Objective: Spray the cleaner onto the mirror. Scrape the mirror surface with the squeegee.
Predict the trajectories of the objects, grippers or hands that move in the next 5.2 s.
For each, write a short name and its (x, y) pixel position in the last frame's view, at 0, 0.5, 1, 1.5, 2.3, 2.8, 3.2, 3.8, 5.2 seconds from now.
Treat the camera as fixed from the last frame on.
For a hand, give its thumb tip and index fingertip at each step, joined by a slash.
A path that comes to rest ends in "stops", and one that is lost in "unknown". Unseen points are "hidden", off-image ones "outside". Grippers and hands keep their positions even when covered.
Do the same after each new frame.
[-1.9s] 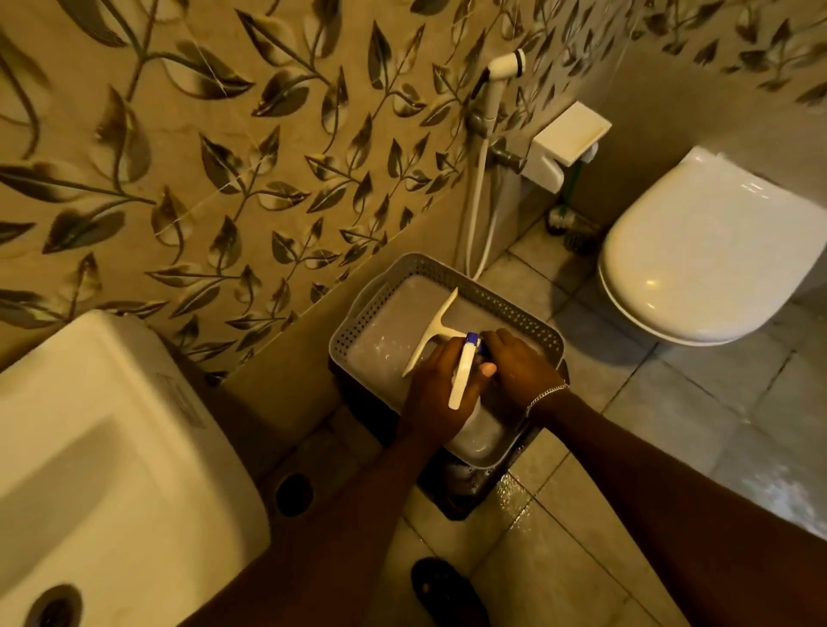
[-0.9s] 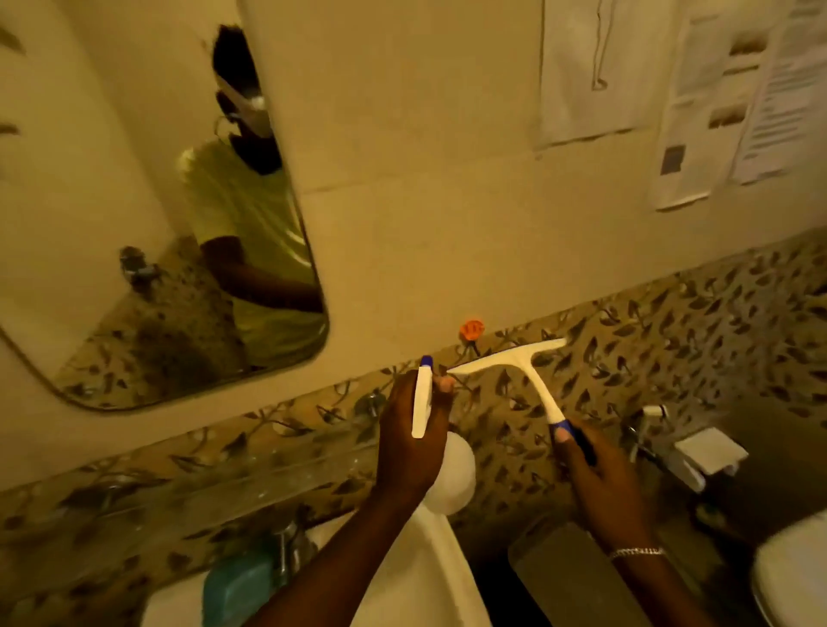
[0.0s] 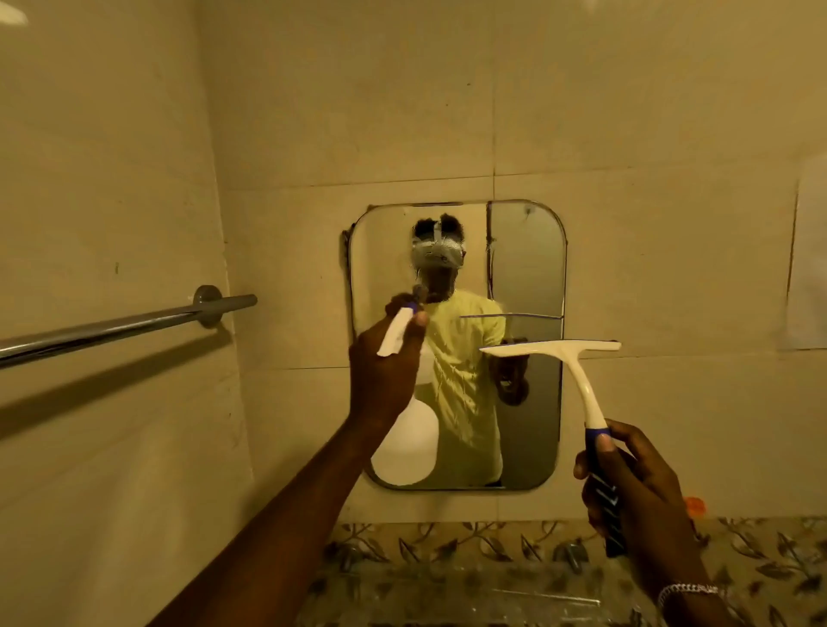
white spray bottle with blue nozzle: (406, 421) (444, 470) (437, 514) (427, 562) (459, 591) (408, 523) (395, 526) (362, 531) (317, 515)
white squeegee with blue handle: (588, 398) (628, 418) (616, 441) (620, 467) (630, 430) (532, 234) (524, 375) (527, 359) (485, 244)
left hand: (419, 317)/(419, 321) (444, 362)/(441, 366) (463, 409)/(460, 423) (424, 457)/(422, 464) (492, 481)/(488, 501) (429, 423)/(436, 430) (414, 432)/(422, 440) (380, 431)/(388, 435) (337, 420)/(348, 427)
right hand: (600, 436)/(581, 429) (636, 456)/(616, 449) (620, 476)/(603, 471) (627, 501)/(609, 497) (639, 465)/(614, 451) (535, 250)/(520, 252) (525, 401)/(513, 404) (524, 383)/(502, 389) (473, 261)/(454, 267)

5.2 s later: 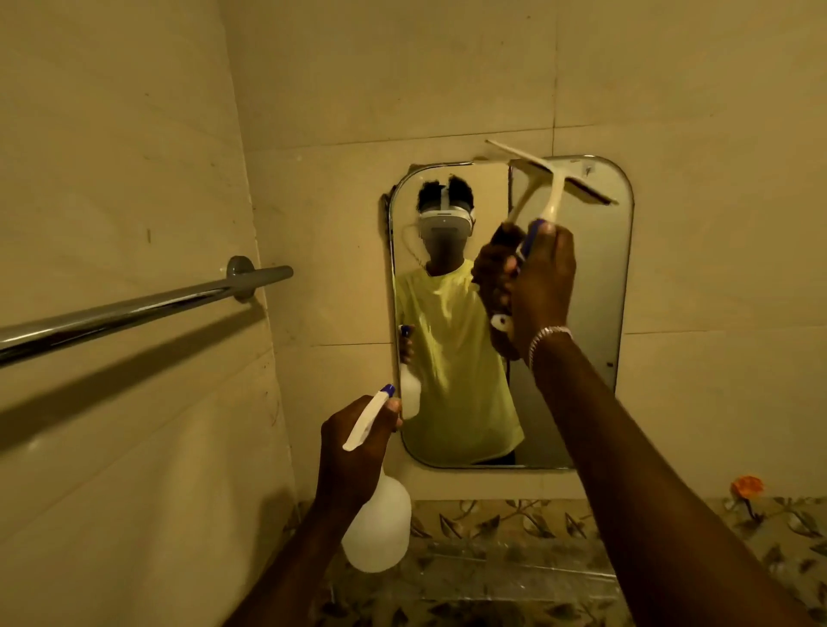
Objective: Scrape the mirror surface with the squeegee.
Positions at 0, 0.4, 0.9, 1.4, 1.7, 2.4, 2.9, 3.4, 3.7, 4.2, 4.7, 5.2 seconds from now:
white spray bottle with blue nozzle: (377, 502) (362, 495) (356, 500) (405, 479) (416, 479) (481, 475) (470, 545) (441, 516) (432, 526) (408, 531) (390, 509) (379, 521)
white squeegee with blue handle: (552, 207) (426, 350) (480, 427) (496, 202) (582, 389) (608, 538) (675, 429) (604, 232) (594, 464) (620, 297) (443, 252) (495, 538)
left hand: (392, 402)/(401, 409) (369, 400)/(378, 405) (366, 405)/(374, 408) (414, 382)/(419, 395) (424, 390)/(426, 392) (499, 371)/(493, 374) (498, 433)/(493, 462) (436, 418)/(435, 428) (426, 422)/(432, 432) (408, 419)/(415, 437) (388, 403)/(396, 414) (377, 415)/(386, 427)
right hand: (541, 226)/(517, 233) (426, 379)/(412, 378) (485, 459)/(477, 474) (523, 219)/(526, 237) (593, 421)/(576, 433) (614, 565)/(593, 588) (679, 465)/(643, 470) (610, 255)/(587, 269) (599, 497)/(579, 510) (618, 325)/(587, 337) (444, 276)/(430, 286) (496, 567)/(483, 578)

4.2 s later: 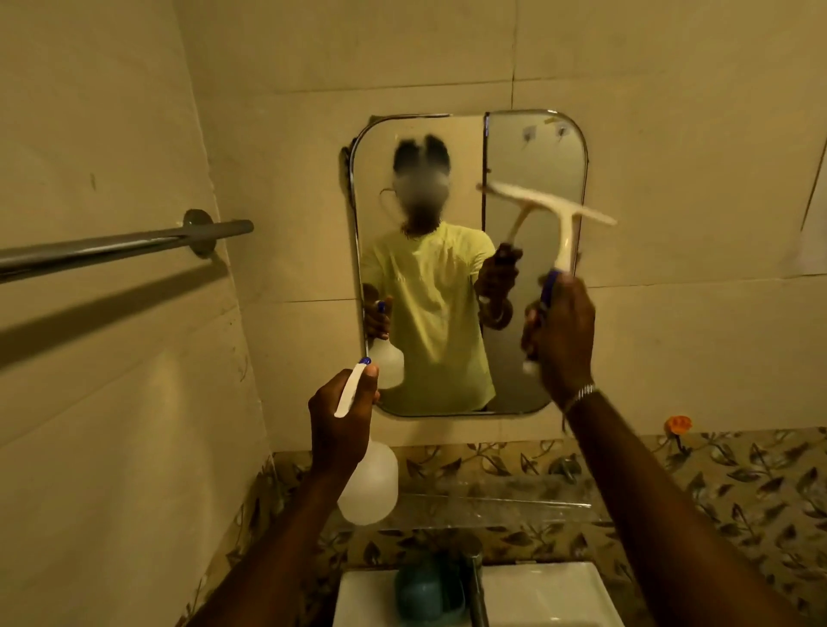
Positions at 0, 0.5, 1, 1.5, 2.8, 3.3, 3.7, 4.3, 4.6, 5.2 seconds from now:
white spray bottle with blue nozzle: (368, 465) (352, 447) (341, 457) (358, 451) (393, 432) (381, 433) (352, 420) (342, 438) (349, 448) (364, 452)
white squeegee with blue handle: (565, 248) (400, 205) (453, 474) (478, 151) (556, 293) (575, 374) (493, 142) (417, 375) (513, 419) (584, 444)
left hand: (368, 366)/(376, 384) (349, 351)/(358, 363) (338, 362)/(348, 375) (352, 357)/(361, 372) (390, 350)/(398, 359) (378, 348)/(385, 355) (346, 329)/(353, 342) (337, 350)/(343, 361) (344, 362)/(350, 374) (367, 359)/(370, 373)
right hand: (561, 275)/(534, 287) (401, 229)/(389, 239) (453, 498)/(442, 508) (487, 170)/(472, 198) (566, 321)/(551, 339) (577, 397)/(550, 425) (482, 165)/(456, 181) (435, 390)/(439, 403) (537, 436)/(540, 449) (596, 472)/(578, 503)

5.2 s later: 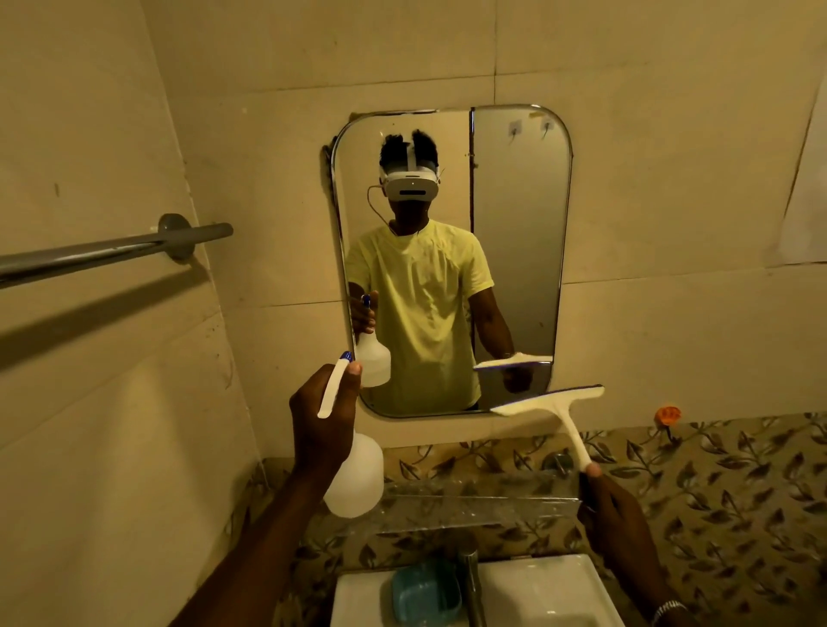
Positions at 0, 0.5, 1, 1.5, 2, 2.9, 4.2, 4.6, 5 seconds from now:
white spray bottle with blue nozzle: (354, 459) (423, 424) (425, 458) (409, 443) (400, 457) (341, 460) (316, 444) (325, 471) (360, 492)
white squeegee with blue handle: (576, 441) (601, 452) (625, 333) (538, 153) (542, 441) (435, 213) (385, 249) (421, 446) (483, 468)
left hand: (354, 364)/(358, 378) (430, 338)/(428, 341) (438, 365)/(441, 377) (413, 349)/(418, 353) (411, 363)/(417, 368) (341, 362)/(348, 373) (310, 347)/(320, 355) (323, 372)/(334, 380) (372, 393)/(376, 405)
right hand: (589, 469)/(572, 500) (611, 478)/(583, 503) (628, 364)/(594, 368) (540, 180)/(519, 198) (545, 472)/(530, 481) (443, 250)/(431, 270) (380, 286)/(362, 295) (422, 482)/(411, 496) (486, 512)/(473, 530)

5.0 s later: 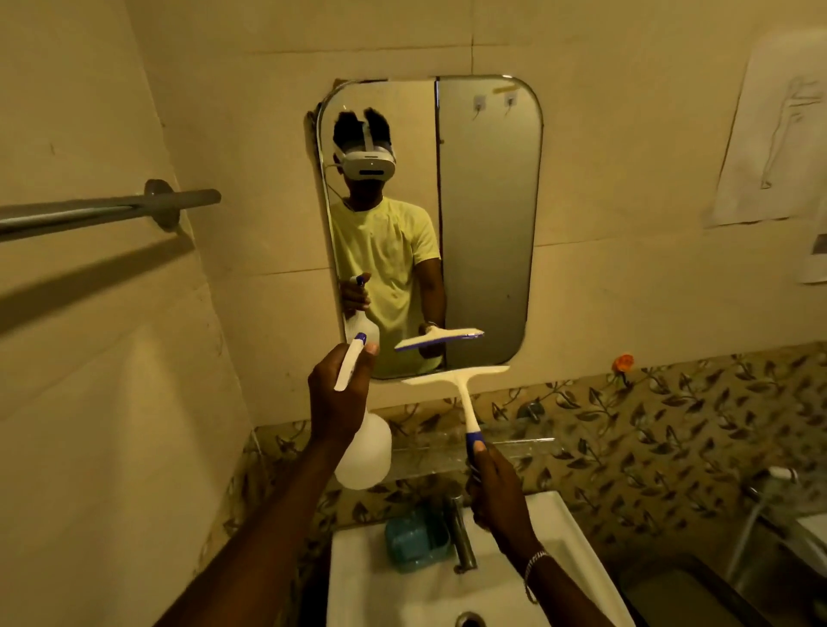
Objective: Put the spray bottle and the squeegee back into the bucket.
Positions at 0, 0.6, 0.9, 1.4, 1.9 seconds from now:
white spray bottle with blue nozzle: (363, 436) (603, 485) (705, 543) outside outside
white squeegee with blue handle: (469, 412) (696, 461) (767, 532) (742, 614) outside
left hand: (370, 347)/(372, 359) (613, 432)/(601, 409) (715, 512)/(685, 483) (775, 615)/(731, 592) outside/(727, 620)
right hand: (474, 448)/(463, 467) (696, 514)/(708, 500) (792, 580)/(795, 569) outside outside

